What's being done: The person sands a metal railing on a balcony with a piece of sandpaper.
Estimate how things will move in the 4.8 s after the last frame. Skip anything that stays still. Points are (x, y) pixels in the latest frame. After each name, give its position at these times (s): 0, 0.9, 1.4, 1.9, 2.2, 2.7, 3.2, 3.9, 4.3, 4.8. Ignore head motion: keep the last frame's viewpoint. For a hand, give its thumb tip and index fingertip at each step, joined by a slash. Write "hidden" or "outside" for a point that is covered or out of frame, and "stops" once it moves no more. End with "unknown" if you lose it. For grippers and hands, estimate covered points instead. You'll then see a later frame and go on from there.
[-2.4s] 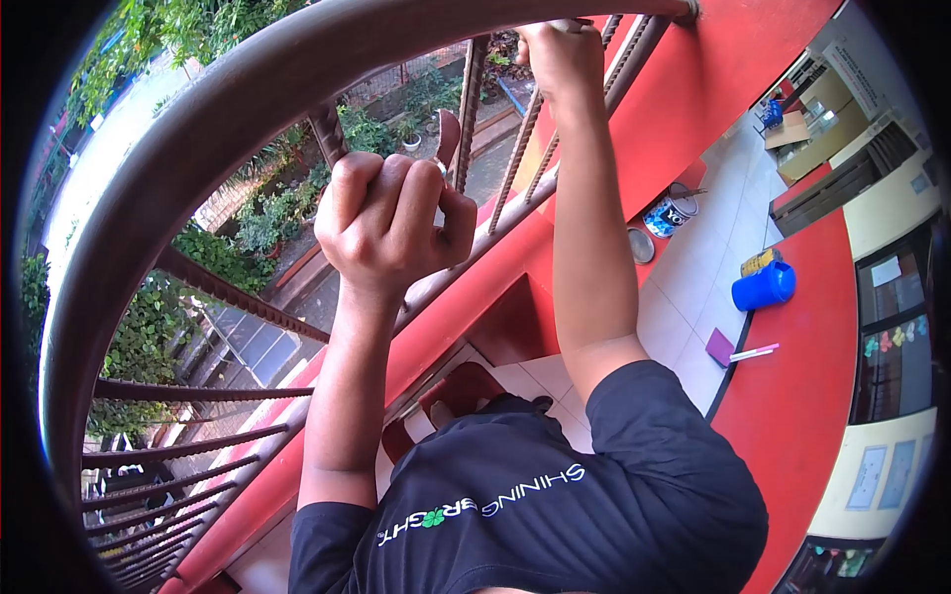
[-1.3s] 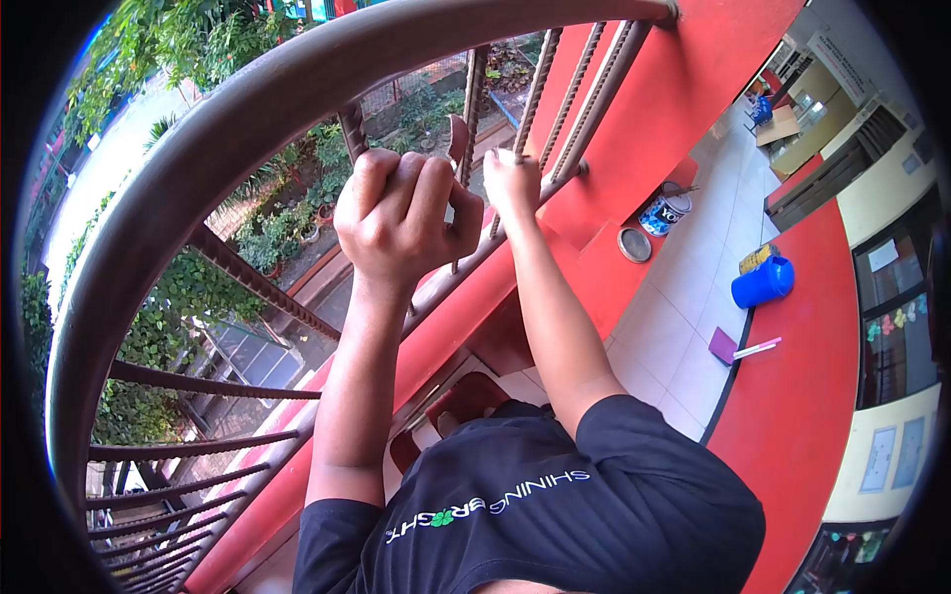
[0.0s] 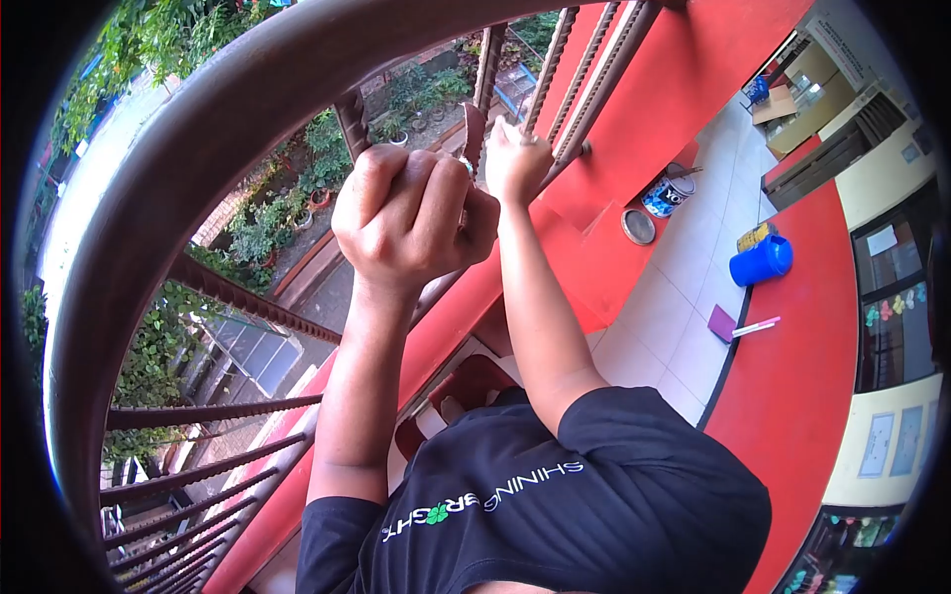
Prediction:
flat reddish-brown sandpaper piece: (473, 134) (465, 146) (457, 150) (543, 284) (670, 94) hidden hidden (543, 464) (527, 457) (530, 478)
folded worn sandpaper with pale backing: (510, 131) (574, 234) (589, 268) (566, 300) (681, 136) hidden hidden (553, 466) (535, 456) (535, 486)
dark red chair: (464, 391) (464, 391) (464, 391) (464, 391) (464, 391) (464, 391) (464, 391) (465, 426) (460, 426) (456, 430)
left hand: (447, 183)/(445, 182) (447, 182)/(455, 183) (449, 183)/(450, 164) (543, 311)/(534, 300) (412, 207)/(376, 209) (377, 198)/(399, 218) unknown
right hand: (492, 126)/(499, 135) (550, 208)/(560, 214) (560, 264)/(589, 247) (562, 285)/(550, 274) (678, 121)/(666, 128) (530, 181)/(525, 201) unknown

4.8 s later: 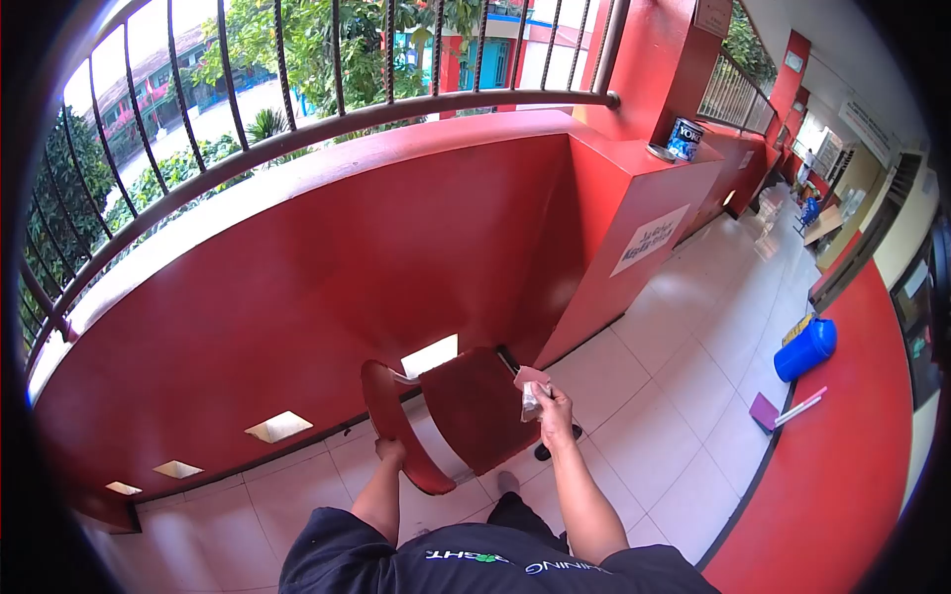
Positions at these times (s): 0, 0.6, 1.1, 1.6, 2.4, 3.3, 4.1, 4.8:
flat reddish-brown sandpaper piece: (530, 382) (491, 462) (437, 468) (338, 389) outside outside outside outside
folded worn sandpaper with pale backing: (533, 401) (496, 478) (443, 485) (341, 408) outside outside outside outside
dark red chair: (449, 417) (404, 451) (378, 464) (380, 443) stops
left hand: (397, 434)/(385, 439) (323, 471)/(318, 475) (295, 485)/(277, 487) (341, 417)/(342, 392) outside outside outside outside
right hand: (537, 385)/(535, 385) (499, 464)/(497, 463) (445, 468)/(444, 469) (343, 396)/(347, 391) outside outside outside outside

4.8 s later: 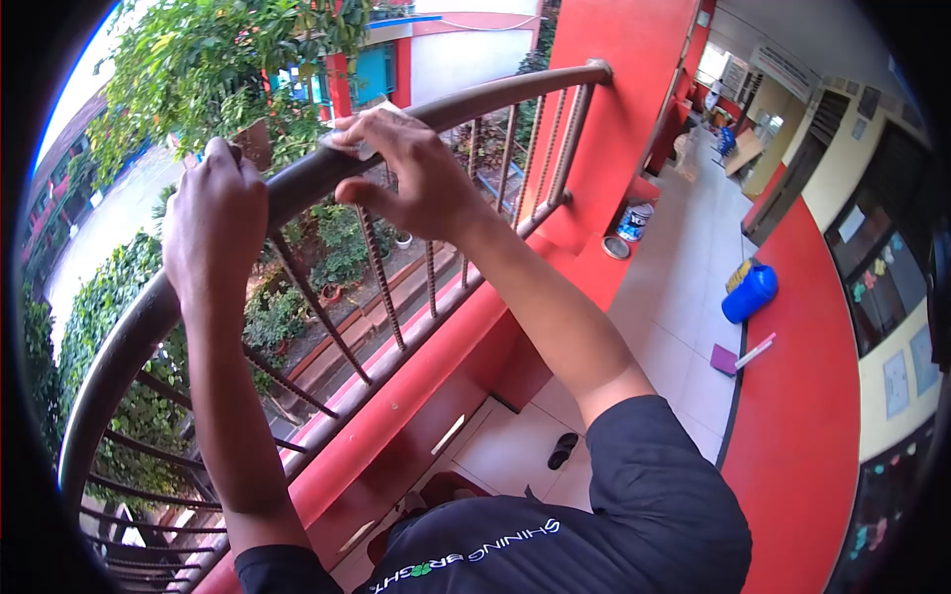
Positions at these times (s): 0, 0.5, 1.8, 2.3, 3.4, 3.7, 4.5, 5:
flat reddish-brown sandpaper piece: (369, 122) (412, 94) (423, 104) hidden (448, 99) (437, 104) (408, 102) (448, 84)
folded worn sandpaper with pale backing: (250, 147) (247, 134) (260, 144) hidden (298, 120) (303, 117) (317, 109) (289, 135)
left hand: (239, 159)/(227, 171) (235, 159)/(228, 175) (244, 166)/(234, 165) (252, 162)/(241, 167) (288, 150)/(286, 157) (288, 144)/(283, 151) (299, 127)/(288, 135) (277, 145)/(269, 159)
right hand: (345, 191)/(357, 132) (400, 94)/(421, 107) (407, 128)/(415, 90) (380, 182)/(394, 99) (446, 119)/(450, 82) (420, 137)/(435, 92) (420, 98)/(426, 96) (438, 80)/(431, 87)

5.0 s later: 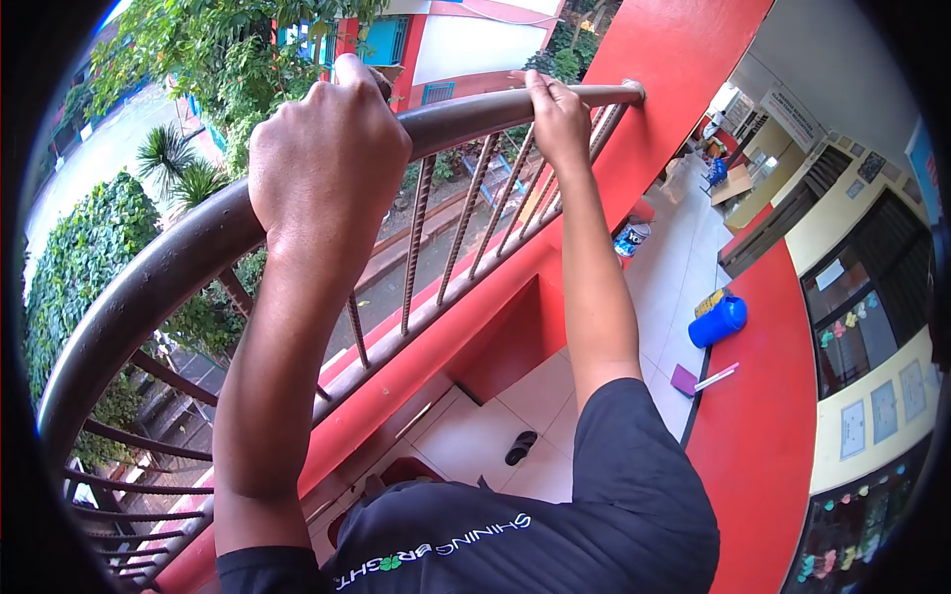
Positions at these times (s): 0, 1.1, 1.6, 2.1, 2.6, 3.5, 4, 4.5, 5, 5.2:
flat reddish-brown sandpaper piece: (532, 80) (510, 80) (465, 86) (555, 94) (513, 104) (434, 92) (510, 84) (400, 104) (524, 81) (409, 126)
folded worn sandpaper with pale backing: (379, 86) (398, 88) (397, 87) (396, 90) (391, 91) (380, 81) (328, 80) (331, 78) (336, 87) (339, 83)
left hand: (364, 93)/(344, 107) (366, 94)/(350, 105) (361, 93)/(346, 104) (364, 95)/(342, 111) (368, 88)/(340, 102) (347, 86)/(324, 100) (293, 99)/(284, 101) (295, 102)/(290, 108) (299, 98)/(297, 115) (304, 105)/(301, 110)
right hand: (527, 74)/(510, 77) (528, 74)/(510, 82) (491, 82)/(479, 98) (543, 115)/(535, 87) (521, 116)/(509, 89) (483, 74)/(462, 88) (495, 82)/(485, 90) (443, 81)/(428, 101) (516, 79)/(502, 77) (421, 150)/(401, 113)

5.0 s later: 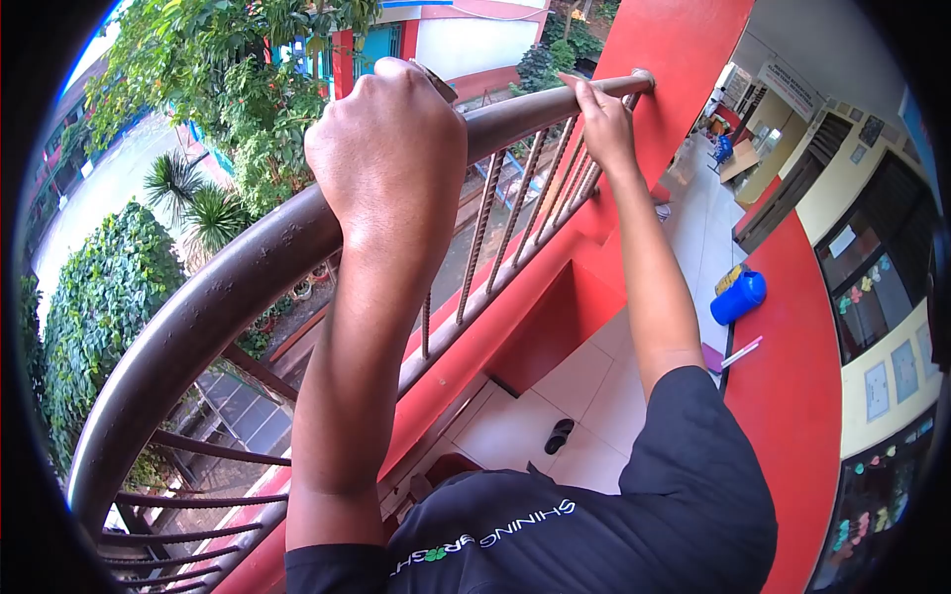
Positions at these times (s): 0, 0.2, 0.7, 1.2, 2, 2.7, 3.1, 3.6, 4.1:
flat reddish-brown sandpaper piece: (571, 82) (500, 121) (588, 90) (496, 132) (579, 110) (591, 100) (608, 95) (535, 107) (617, 86)
folded worn sandpaper with pale backing: (437, 85) (436, 81) (439, 77) (434, 76) (458, 85) (452, 88) (452, 86) (448, 88) (434, 81)
left hand: (404, 92)/(395, 109) (408, 99)/(397, 105) (405, 92)/(391, 95) (405, 84)/(393, 82) (447, 84)/(422, 84) (442, 83)/(416, 82) (445, 80)/(418, 75) (443, 83)/(414, 79) (430, 74)/(397, 54)
right hand: (567, 81)/(548, 78) (515, 141)/(488, 110) (575, 101)/(558, 80) (512, 157)/(490, 125) (540, 150)/(527, 120) (593, 114)/(580, 89) (603, 99)/(596, 83) (587, 101)/(570, 86) (614, 81)/(596, 75)

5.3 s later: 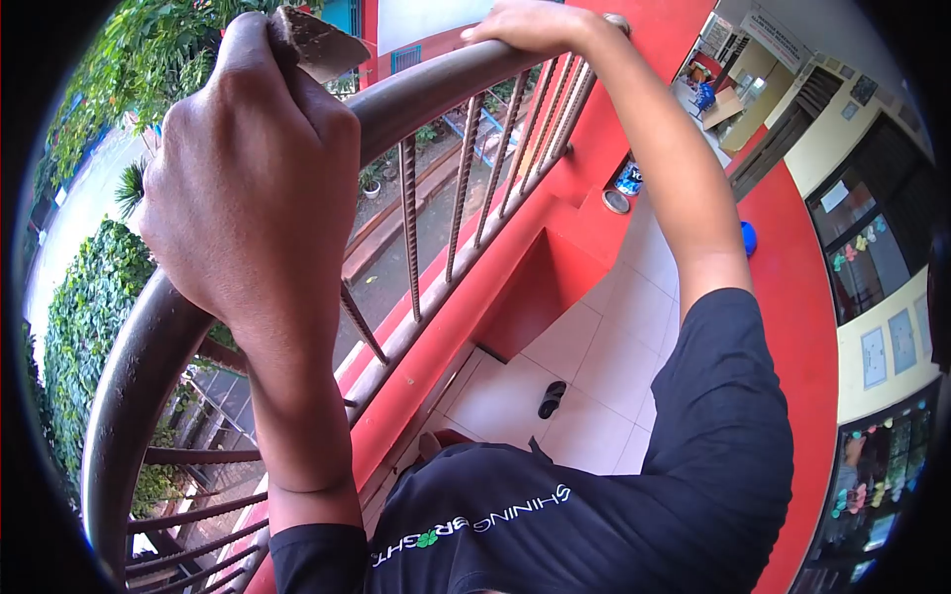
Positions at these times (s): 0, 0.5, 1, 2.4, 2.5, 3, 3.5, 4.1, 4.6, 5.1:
flat reddish-brown sandpaper piece: (475, 36) (415, 55) hidden (493, 48) (466, 53) (489, 17) (455, 21) (447, 31) (476, 22) (502, 23)
folded worn sandpaper with pale backing: (319, 45) (306, 31) (296, 51) hidden hidden (563, 82) (572, 113) (576, 109) (595, 160) (310, 72)
left hand: (266, 78)/(245, 42) (254, 67)/(247, 37) (239, 87)/(238, 57) (527, 54)/(500, 60) (533, 64)/(511, 71) (536, 83)/(515, 107) (530, 118)/(499, 146) (537, 117)/(496, 146) (516, 171)/(500, 176) (267, 125)/(259, 134)
right hand: (478, 35)/(482, 49) (438, 38)/(429, 60) (448, 63)/(462, 75) (500, 19)/(503, 40) (471, 23)/(476, 43) (496, 17)/(489, 34) (463, 16)/(453, 36) (460, 20)/(452, 43) (492, 16)/(470, 26) (498, 21)/(471, 32)

